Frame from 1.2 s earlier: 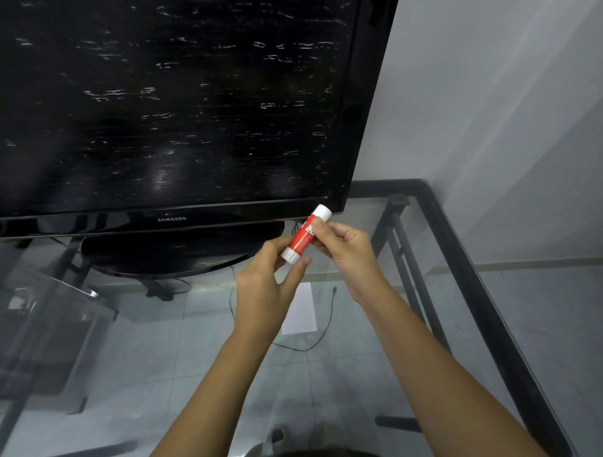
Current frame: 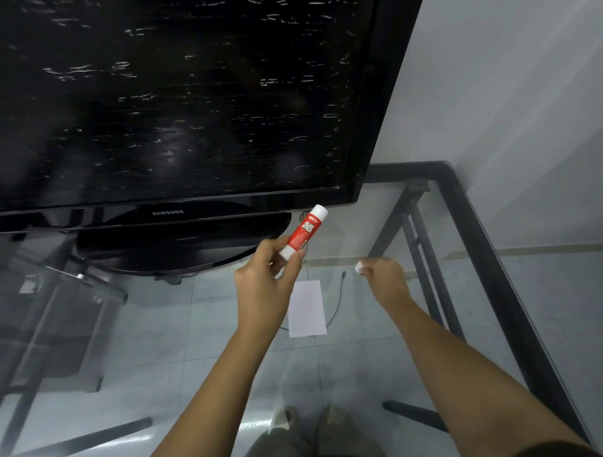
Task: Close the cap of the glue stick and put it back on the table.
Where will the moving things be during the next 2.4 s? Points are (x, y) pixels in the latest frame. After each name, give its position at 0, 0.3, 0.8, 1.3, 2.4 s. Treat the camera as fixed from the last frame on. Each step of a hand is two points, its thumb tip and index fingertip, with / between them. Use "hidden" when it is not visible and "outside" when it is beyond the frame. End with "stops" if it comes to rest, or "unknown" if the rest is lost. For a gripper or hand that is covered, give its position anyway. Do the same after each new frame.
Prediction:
red and white glue stick: (303, 233) (303, 232) (305, 237) (304, 232) (342, 270)
white glue stick cap: (360, 268) (338, 218) (331, 215) (327, 211) (347, 259)
left hand: (302, 254)/(287, 240) (301, 254)/(287, 240) (297, 260)/(289, 237) (299, 254)/(294, 235) (276, 300)/(261, 279)
right hand: (369, 265)/(365, 260) (338, 226)/(339, 211) (339, 219)/(335, 198) (334, 216)/(336, 192) (337, 271)/(342, 263)

